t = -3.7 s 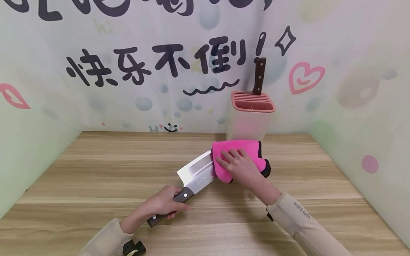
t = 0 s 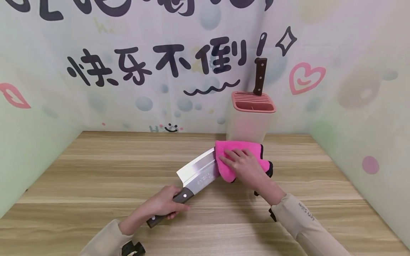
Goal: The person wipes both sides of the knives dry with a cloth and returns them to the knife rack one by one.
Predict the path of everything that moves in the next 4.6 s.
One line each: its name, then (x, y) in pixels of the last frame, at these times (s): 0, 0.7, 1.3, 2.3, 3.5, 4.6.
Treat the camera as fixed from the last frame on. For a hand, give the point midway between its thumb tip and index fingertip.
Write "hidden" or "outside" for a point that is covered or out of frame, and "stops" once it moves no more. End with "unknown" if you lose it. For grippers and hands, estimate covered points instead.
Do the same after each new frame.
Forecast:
steel cleaver with dark handle: (194, 180) (193, 180) (193, 180) (194, 181) (187, 187) (194, 176)
pink cloth with black trim: (242, 160) (245, 159) (242, 159) (224, 170) (213, 171) (233, 158)
right hand: (226, 160) (228, 158) (224, 159) (208, 174) (199, 179) (217, 158)

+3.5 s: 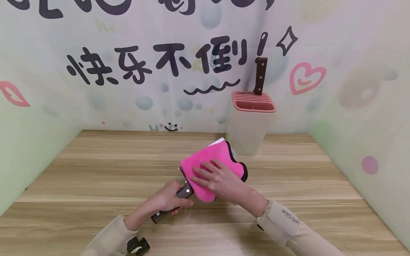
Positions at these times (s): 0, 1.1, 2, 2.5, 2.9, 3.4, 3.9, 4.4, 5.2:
steel cleaver with dark handle: (187, 187) (194, 176) (194, 177) (194, 176) (195, 176) (192, 179) (187, 187) (185, 191) (191, 180)
pink cloth with black trim: (213, 171) (233, 158) (243, 154) (240, 156) (232, 160) (221, 165) (212, 169) (208, 170) (216, 162)
right hand: (198, 179) (216, 158) (227, 153) (222, 155) (216, 161) (205, 170) (197, 176) (193, 178) (203, 168)

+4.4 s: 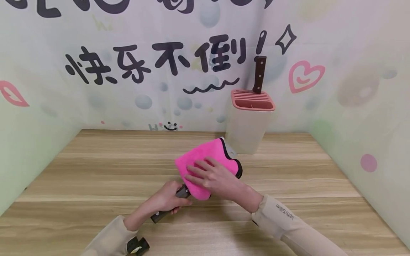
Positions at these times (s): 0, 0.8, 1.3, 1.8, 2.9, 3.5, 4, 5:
steel cleaver with dark handle: (184, 190) (191, 179) (195, 174) (193, 175) (194, 175) (194, 175) (190, 181) (193, 177)
pink cloth with black trim: (207, 169) (216, 161) (226, 156) (236, 151) (236, 152) (223, 160) (213, 164) (217, 159)
right hand: (193, 177) (202, 167) (210, 158) (219, 152) (218, 153) (207, 164) (200, 169) (205, 165)

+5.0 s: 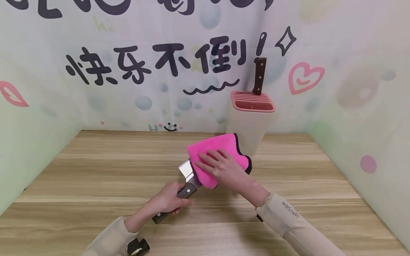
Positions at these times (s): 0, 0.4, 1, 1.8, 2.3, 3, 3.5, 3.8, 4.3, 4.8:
pink cloth with black trim: (217, 160) (226, 156) (235, 152) (235, 153) (225, 159) (212, 165) (213, 165) (219, 161) (230, 157) (240, 153)
right hand: (205, 166) (211, 159) (219, 153) (219, 154) (210, 162) (199, 173) (199, 173) (205, 168) (216, 158) (224, 154)

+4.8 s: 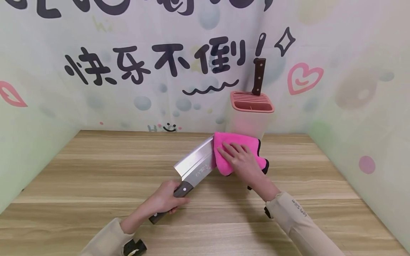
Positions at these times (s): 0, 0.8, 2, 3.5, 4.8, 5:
steel cleaver with dark handle: (192, 173) (193, 173) (185, 177) (191, 169) (192, 164) (193, 165)
pink cloth with black trim: (239, 153) (230, 159) (213, 170) (238, 155) (244, 146) (241, 146)
left hand: (185, 200) (186, 200) (187, 198) (183, 193) (186, 180) (188, 180)
right hand: (224, 154) (215, 161) (199, 177) (222, 155) (233, 146) (230, 145)

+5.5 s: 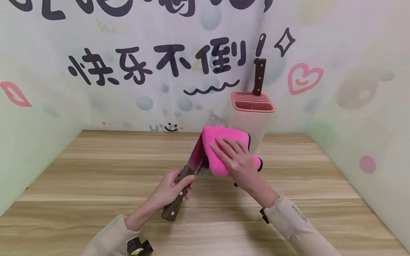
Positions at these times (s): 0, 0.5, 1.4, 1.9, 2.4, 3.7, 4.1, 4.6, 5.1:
steel cleaver with dark handle: (193, 163) (189, 168) (196, 169) (199, 170) (199, 171) (196, 169) (192, 171) (188, 172) (192, 171)
pink cloth with black trim: (229, 151) (216, 158) (223, 154) (234, 148) (242, 144) (226, 158) (220, 162) (216, 164) (220, 160)
right hand: (216, 149) (202, 167) (209, 159) (219, 151) (227, 146) (209, 163) (205, 170) (203, 173) (206, 169)

